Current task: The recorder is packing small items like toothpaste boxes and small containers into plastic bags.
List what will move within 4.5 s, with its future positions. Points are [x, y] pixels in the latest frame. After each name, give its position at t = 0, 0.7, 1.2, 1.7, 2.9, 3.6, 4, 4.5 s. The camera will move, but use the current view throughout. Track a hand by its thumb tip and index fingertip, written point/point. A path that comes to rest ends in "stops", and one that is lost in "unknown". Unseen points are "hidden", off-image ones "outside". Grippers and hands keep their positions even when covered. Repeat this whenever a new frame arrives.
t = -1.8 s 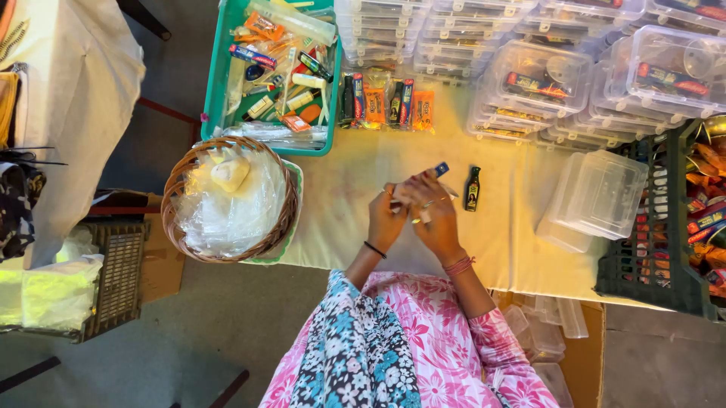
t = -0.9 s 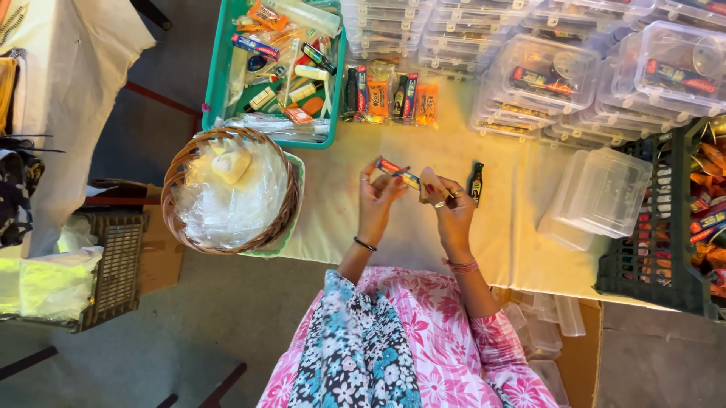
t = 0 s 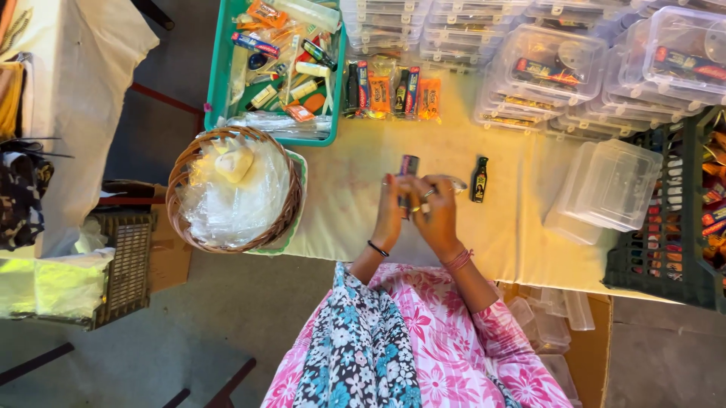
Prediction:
red and blue toothpaste box: [407, 181] [439, 196] [421, 171] [441, 182] [414, 165] [411, 161] [441, 182] [444, 198]
small brown cloth: [417, 195] [468, 180] [429, 172] [456, 177] [447, 182] [433, 191] [451, 173] [454, 195]
left hand: [389, 178]/[409, 180] [439, 210]/[431, 193] [416, 177]/[420, 174] [431, 187]/[424, 171] [403, 166]/[405, 163] [418, 172]/[410, 166] [441, 200]/[434, 188] [439, 213]/[432, 200]
right hand: [414, 197]/[408, 180] [470, 173]/[472, 163] [429, 184]/[424, 167] [466, 177]/[455, 173] [447, 188]/[453, 177] [440, 184]/[433, 176] [462, 175]/[459, 162] [470, 175]/[462, 168]

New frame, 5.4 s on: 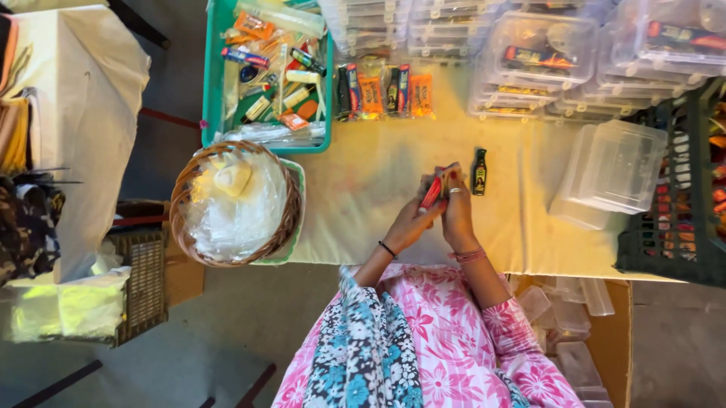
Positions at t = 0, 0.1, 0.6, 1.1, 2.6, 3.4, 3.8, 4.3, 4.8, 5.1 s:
red and blue toothpaste box: [432, 193] [437, 195] [411, 178] [395, 183] [375, 177] [385, 176] [411, 202] [433, 190] [399, 184] [429, 187]
small brown cloth: [448, 179] [454, 184] [421, 184] [420, 205] [432, 181] [434, 185] [422, 184] [452, 178] [411, 193] [460, 170]
left hand: [440, 206]/[439, 202] [439, 212]/[444, 215] [405, 191]/[419, 207] [389, 170]/[393, 164] [363, 168]/[371, 160] [379, 167]/[373, 152] [394, 175]/[416, 192] [433, 190]/[436, 185] [391, 171]/[402, 187] [416, 187]/[428, 177]
right hand: [454, 174]/[439, 170] [464, 171]/[444, 171] [415, 191]/[417, 196] [425, 190]/[412, 187] [434, 179]/[440, 160] [431, 183]/[430, 172] [422, 182]/[414, 166] [449, 171]/[449, 162] [411, 194]/[402, 181] [472, 167]/[469, 154]

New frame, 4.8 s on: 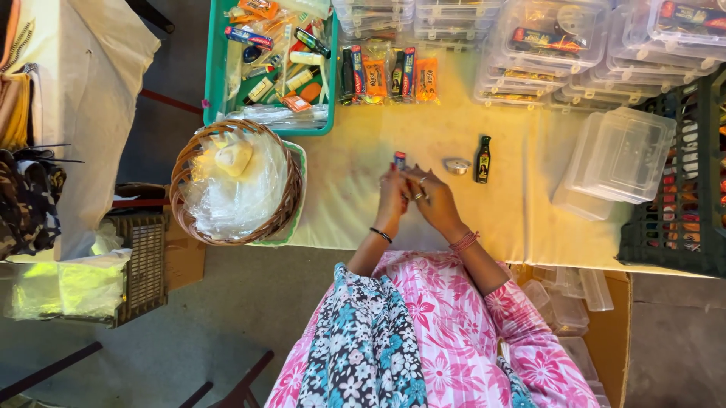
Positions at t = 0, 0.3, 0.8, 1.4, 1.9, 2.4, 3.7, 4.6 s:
red and blue toothpaste box: [400, 176] [431, 179] [414, 177] [434, 185] [442, 185] [405, 169] [399, 165] [424, 186]
small brown cloth: [413, 184] [463, 162] [414, 180] [446, 167] [449, 174] [423, 176] [436, 175] [442, 172]
left hand: [393, 162]/[404, 178] [418, 178]/[430, 168] [394, 170]/[412, 185] [434, 186]/[431, 176] [440, 196]/[436, 174] [406, 173]/[397, 156] [409, 171]/[397, 163] [431, 194]/[425, 178]
right hand: [412, 184]/[404, 171] [475, 159]/[471, 146] [417, 191]/[405, 178] [460, 157]/[441, 156] [456, 163]/[445, 162] [426, 183]/[420, 170] [441, 168]/[439, 161] [434, 172]/[438, 159]

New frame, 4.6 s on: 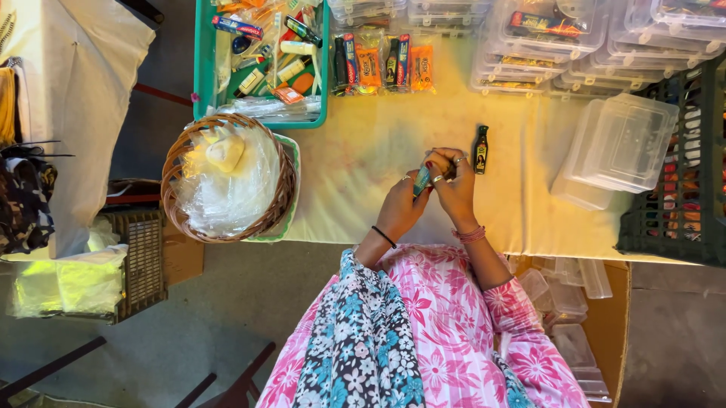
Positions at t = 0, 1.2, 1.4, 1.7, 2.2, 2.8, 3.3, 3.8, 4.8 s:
red and blue toothpaste box: [422, 180] [402, 158] [407, 158] [402, 163] [431, 178] [438, 184] [380, 157] [395, 155] [425, 167]
small brown cloth: [440, 165] [421, 173] [424, 173] [421, 193] [436, 157] [446, 157] [421, 183] [428, 183] [519, 156]
left hand: [429, 189]/[424, 172] [404, 169]/[389, 154] [407, 173]/[391, 153] [405, 168]/[400, 159] [431, 192]/[430, 169] [441, 198]/[435, 196] [398, 166]/[395, 165] [412, 172]/[404, 165] [345, 184]/[343, 173]
right hand: [433, 166]/[437, 152] [412, 180]/[420, 159] [424, 170]/[426, 164] [429, 164]/[420, 170] [446, 159]/[444, 153] [451, 158]/[454, 147] [429, 177]/[422, 170] [429, 176]/[425, 170] [504, 165]/[507, 160]

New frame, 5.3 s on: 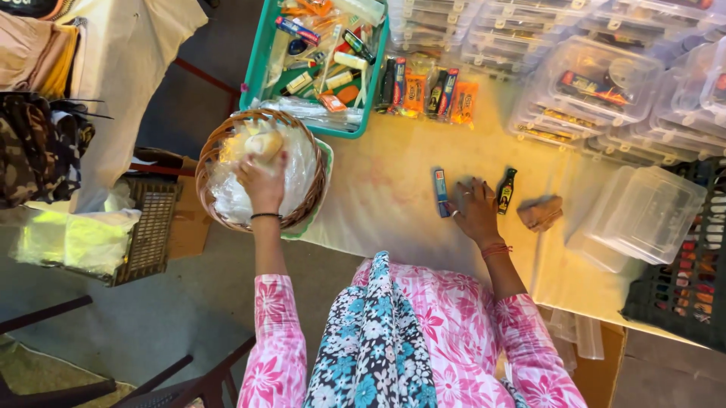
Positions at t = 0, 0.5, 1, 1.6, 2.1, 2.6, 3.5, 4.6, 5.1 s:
small black bottle: [506, 192] [506, 192] [506, 192] [506, 192] hidden hidden [521, 194] [495, 148] [471, 155]
clear plastic bag: hidden [293, 173] [308, 174] [470, 206] [488, 184] [478, 189] [456, 145] [483, 169] [480, 168]
left hand: [282, 158]/[257, 154] [282, 169]/[277, 167] [295, 189]/[308, 168] [440, 174]/[473, 195] [467, 185]/[479, 182] [454, 182]/[468, 187] [452, 152]/[455, 147] [487, 175]/[492, 176] [489, 162]/[499, 159]
right hand: [450, 210]/[460, 187] [453, 209]/[462, 186] [453, 203]/[464, 186] [502, 209]/[522, 191] [508, 198]/[516, 184] [524, 186]/[527, 173] [524, 192]/[537, 184] [511, 143]/[529, 121] [497, 129]/[504, 129]

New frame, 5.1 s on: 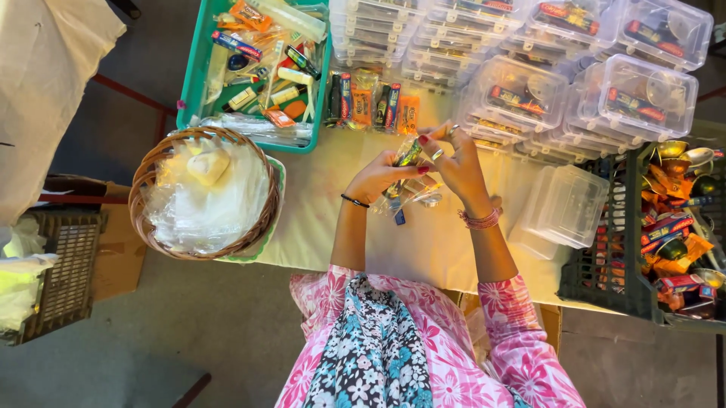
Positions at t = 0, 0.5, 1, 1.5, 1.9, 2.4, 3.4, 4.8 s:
red and blue toothpaste box: [396, 207] [396, 207] [396, 207] [396, 207] [427, 178] [477, 144] [456, 132] [406, 180]
small black bottle: [404, 165] [402, 175] [367, 174] [362, 173] [358, 167] [374, 171] [390, 181] [387, 181]
clear plastic bag: [413, 177] [419, 175] [394, 162] [383, 161] [378, 157] [396, 159] [425, 178] [404, 179]
left hand: [420, 170]/[429, 167] [418, 173]/[427, 172] [387, 164]/[394, 163] [382, 160]/[389, 157] [377, 150]/[383, 145] [394, 162]/[402, 155] [413, 180]/[427, 174] [414, 160]/[425, 161]
right hand: [424, 140]/[430, 140] [425, 141]/[428, 150] [451, 143]/[449, 143] [392, 214]/[406, 204] [441, 185]/[431, 176] [474, 158]/[487, 131] [462, 138]/[484, 94] [432, 147]/[429, 144]

